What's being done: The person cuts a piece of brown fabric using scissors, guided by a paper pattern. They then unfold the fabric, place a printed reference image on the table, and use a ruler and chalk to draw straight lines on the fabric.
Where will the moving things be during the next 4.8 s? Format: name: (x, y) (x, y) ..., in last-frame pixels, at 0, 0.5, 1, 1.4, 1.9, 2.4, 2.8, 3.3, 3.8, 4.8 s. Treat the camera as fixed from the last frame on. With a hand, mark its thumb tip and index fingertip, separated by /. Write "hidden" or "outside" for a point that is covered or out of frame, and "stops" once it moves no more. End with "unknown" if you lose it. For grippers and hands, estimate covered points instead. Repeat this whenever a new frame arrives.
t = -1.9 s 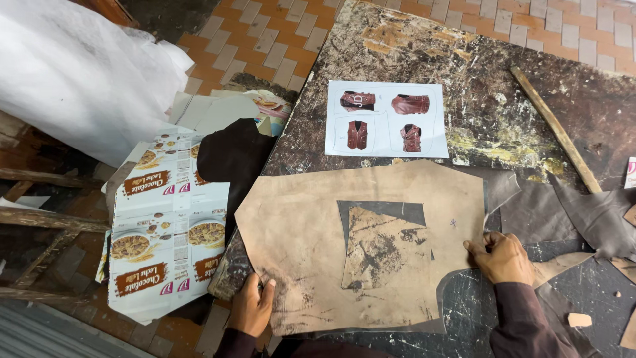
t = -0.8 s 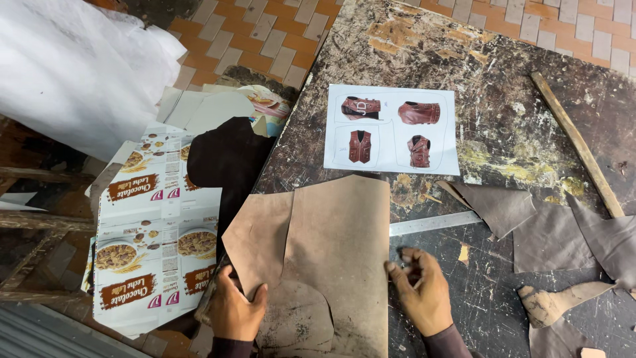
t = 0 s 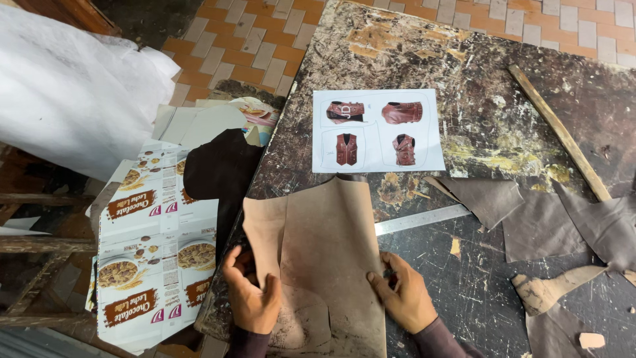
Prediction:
dark brown leather vest panel: (331, 264) (335, 262) (331, 261) (328, 254) (341, 257) (373, 253) (383, 202) (393, 209) stops
tan-backed leather vest panel with chalk lines: (266, 244) (258, 251) (254, 244) (254, 238) (267, 264) (307, 309) (355, 321) (353, 321) (360, 311) (545, 315)
steel ruler: (422, 219) (420, 220) (500, 201) (515, 237) stops
dark brown pointed leather scrap: (512, 212) (512, 212) (535, 204) (553, 220) stops
left hand: (270, 272)/(235, 249) (258, 286)/(227, 265) (262, 282)/(237, 256) (265, 285)/(246, 261) (282, 316)/(271, 299) outside/(331, 346) outside outside outside (301, 277)/(294, 260)
right hand: (376, 273)/(382, 255) (442, 229)/(460, 220) (515, 240)/(539, 240) outside (344, 348)/(355, 316) (359, 299)/(357, 291) (438, 263)/(435, 245) (362, 335)/(362, 321) (394, 273)/(409, 256) (594, 288)/(605, 280)

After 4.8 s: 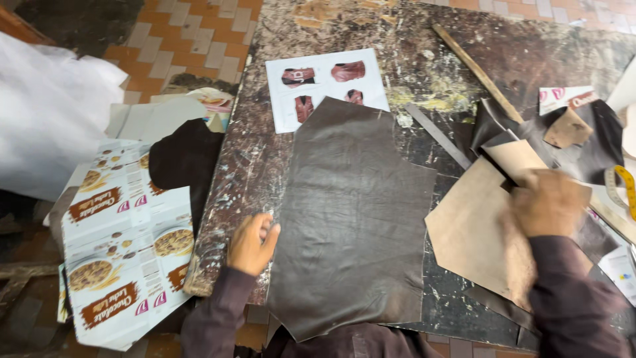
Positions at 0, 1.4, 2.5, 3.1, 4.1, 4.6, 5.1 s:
printed vest reference sheet: (326, 85) (217, 109) (355, 218) (358, 217) (356, 211) stops
dark brown leather vest panel: (348, 219) (357, 167) (359, 147) stops
left hand: (280, 225)/(271, 214) (235, 167)/(233, 163) (297, 262)/(284, 241) (293, 260)/(284, 244) stops
right hand: (518, 186)/(525, 179) (388, 104)/(400, 97) (409, 269)/(414, 254) (409, 270)/(417, 254) (413, 261)/(415, 248) stops

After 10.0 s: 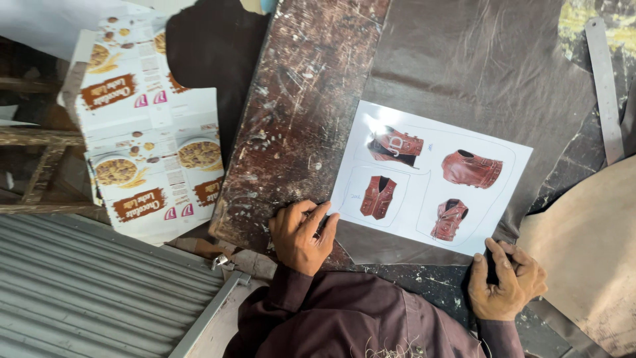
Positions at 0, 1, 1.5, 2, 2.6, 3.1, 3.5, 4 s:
left hand: (336, 216)/(328, 203) (330, 212)/(326, 201) (331, 213)/(327, 203) (331, 211)/(326, 202) (330, 211)/(326, 202) (333, 202)/(326, 199) (344, 211)/(387, 173) (364, 215)/(425, 159)
right hand: (477, 255)/(487, 246) (479, 257)/(487, 242) (479, 256)/(486, 242) (478, 254)/(486, 239) (478, 255)/(485, 239) (479, 255)/(486, 240) (485, 259)/(490, 241) (537, 316)/(547, 292)

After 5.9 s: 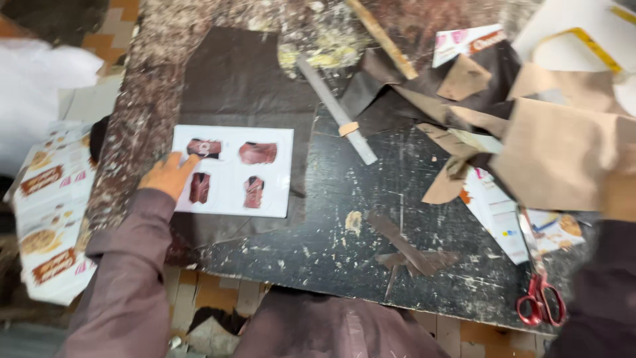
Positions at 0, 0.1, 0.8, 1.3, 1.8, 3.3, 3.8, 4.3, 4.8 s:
peach tailor's chalk: (348, 128) (348, 128) (348, 141) (303, 228) (306, 230) (166, 209) (233, 216) (250, 215) hidden
left hand: (187, 166)/(207, 149) (195, 164)/(207, 149) (175, 201)/(185, 172) (172, 207)/(181, 182) (173, 204)/(181, 179) (169, 205)/(175, 180) (170, 205)/(176, 180) (170, 204)/(178, 177) (185, 183)/(187, 166)
right hand: (568, 151)/(573, 130) (490, 149)/(487, 130) (340, 141)/(342, 140) (288, 218)/(293, 210) (292, 218)/(298, 208) (172, 214)/(169, 207) (238, 221)/(237, 212) (256, 223)/(254, 214) (300, 216)/(310, 218)

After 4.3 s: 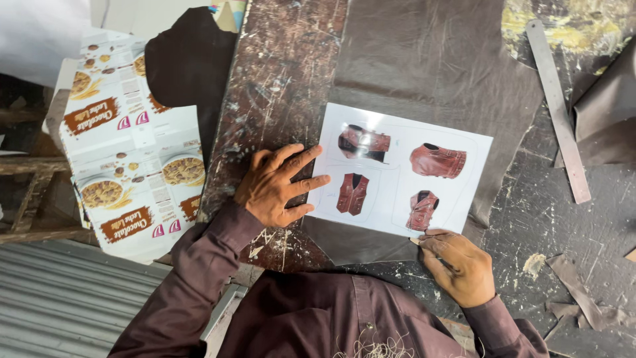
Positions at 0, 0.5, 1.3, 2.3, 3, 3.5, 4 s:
printed vest reference sheet: (399, 172) (393, 176) (417, 103) (421, 108) stops
dark brown leather vest panel: (422, 97) (422, 97) (422, 97) (409, 179) (421, 191) stops
steel ruler: (558, 111) (558, 111) (566, 117) (274, 213) (291, 216) stops
peach tailor's chalk: (417, 241) hidden hidden hidden (378, 235) (404, 238) (390, 230)
left hand: (311, 208)/(328, 179) (337, 188)/(344, 167) (370, 122)/(394, 95) (272, 220)/(282, 197) (290, 223)/(302, 201) stops
right hand: (429, 256)/(428, 245) (463, 242)/(468, 243) (554, 189)/(578, 192) (475, 221)/(485, 238) (381, 245)/(383, 231) (400, 243)/(403, 232) (391, 238)/(395, 228)

